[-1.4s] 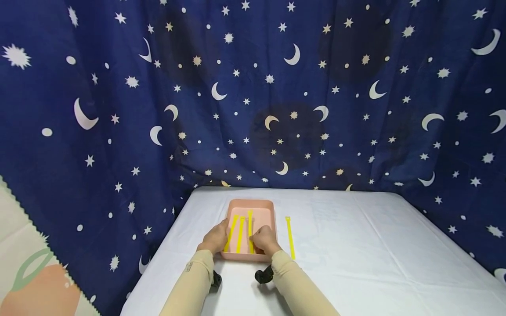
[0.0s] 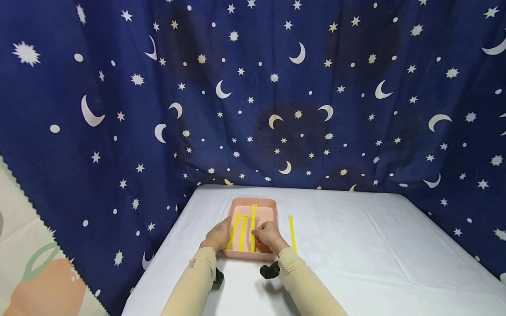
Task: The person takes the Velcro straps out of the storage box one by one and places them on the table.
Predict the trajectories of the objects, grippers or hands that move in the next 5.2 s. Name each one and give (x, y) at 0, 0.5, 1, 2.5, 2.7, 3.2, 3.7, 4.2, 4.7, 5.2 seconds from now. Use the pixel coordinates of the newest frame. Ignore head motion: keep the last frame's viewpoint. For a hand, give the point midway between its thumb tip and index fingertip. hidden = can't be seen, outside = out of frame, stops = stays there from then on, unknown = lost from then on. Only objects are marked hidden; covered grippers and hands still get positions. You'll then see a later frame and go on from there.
yellow Velcro strap: (253, 228) (258, 228) (262, 227) (270, 224) (271, 225) (273, 226) (276, 228) (283, 227) (290, 228) (292, 231)
right hand: (261, 237) (266, 235) (271, 234) (277, 232) (279, 232) (280, 233) (284, 234) (291, 234) (297, 237) (300, 239)

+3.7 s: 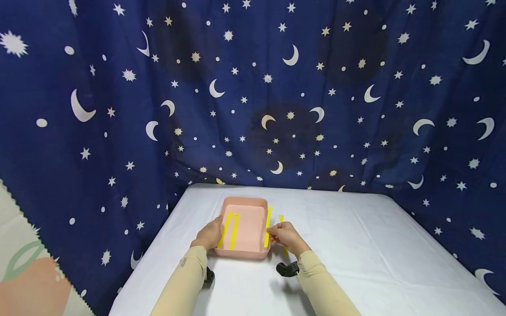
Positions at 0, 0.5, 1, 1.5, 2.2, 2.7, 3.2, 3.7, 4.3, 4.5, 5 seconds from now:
yellow Velcro strap: (267, 227) (274, 226) (282, 228) (283, 230) (290, 234) (291, 236) stops
right hand: (275, 233) (282, 233) (288, 235) (291, 237) (298, 242) (301, 245) stops

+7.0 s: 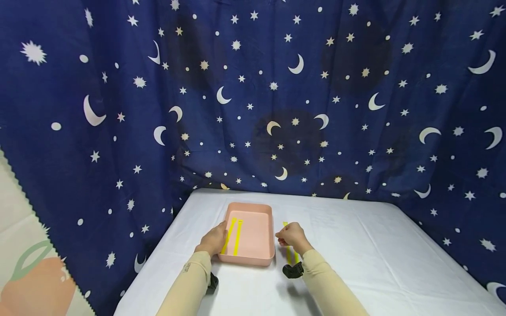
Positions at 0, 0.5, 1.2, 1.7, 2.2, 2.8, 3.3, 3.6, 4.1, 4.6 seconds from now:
right hand: (286, 238) (277, 237) (266, 241) (260, 245) (257, 250) (251, 251) (247, 249) (246, 248) (252, 248) (252, 248)

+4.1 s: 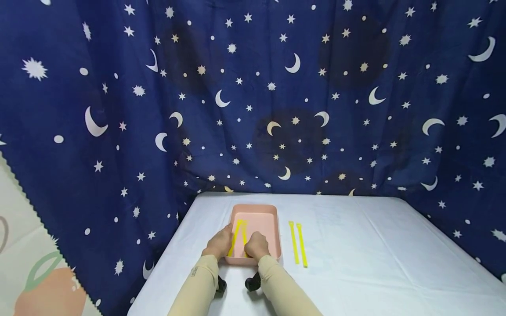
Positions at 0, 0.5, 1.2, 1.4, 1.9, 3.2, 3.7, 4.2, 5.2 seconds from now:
right hand: (257, 249) (257, 249) (258, 250) (258, 249) (257, 250) (259, 249) (261, 248) (263, 248) (269, 246)

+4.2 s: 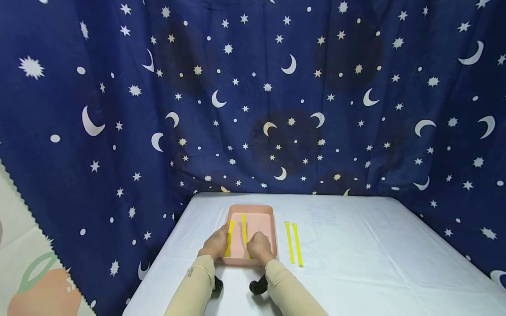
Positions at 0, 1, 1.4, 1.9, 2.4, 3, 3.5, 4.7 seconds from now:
yellow Velcro strap: (246, 235) (251, 235) (252, 235) (253, 233) (256, 229) (263, 229) (267, 229) (279, 232)
right hand: (259, 248) (265, 245) (265, 244) (266, 241) (268, 239) (276, 238) (279, 238) (291, 240)

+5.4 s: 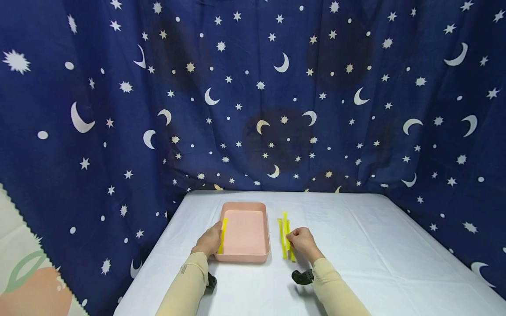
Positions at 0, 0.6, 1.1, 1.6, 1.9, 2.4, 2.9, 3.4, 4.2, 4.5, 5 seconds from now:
yellow Velcro strap: (286, 232) (293, 235) (297, 239) stops
right hand: (298, 240) (304, 244) (308, 247) (309, 248) (310, 248) (310, 249) (311, 249) (310, 250) (306, 243) (300, 238) (290, 233)

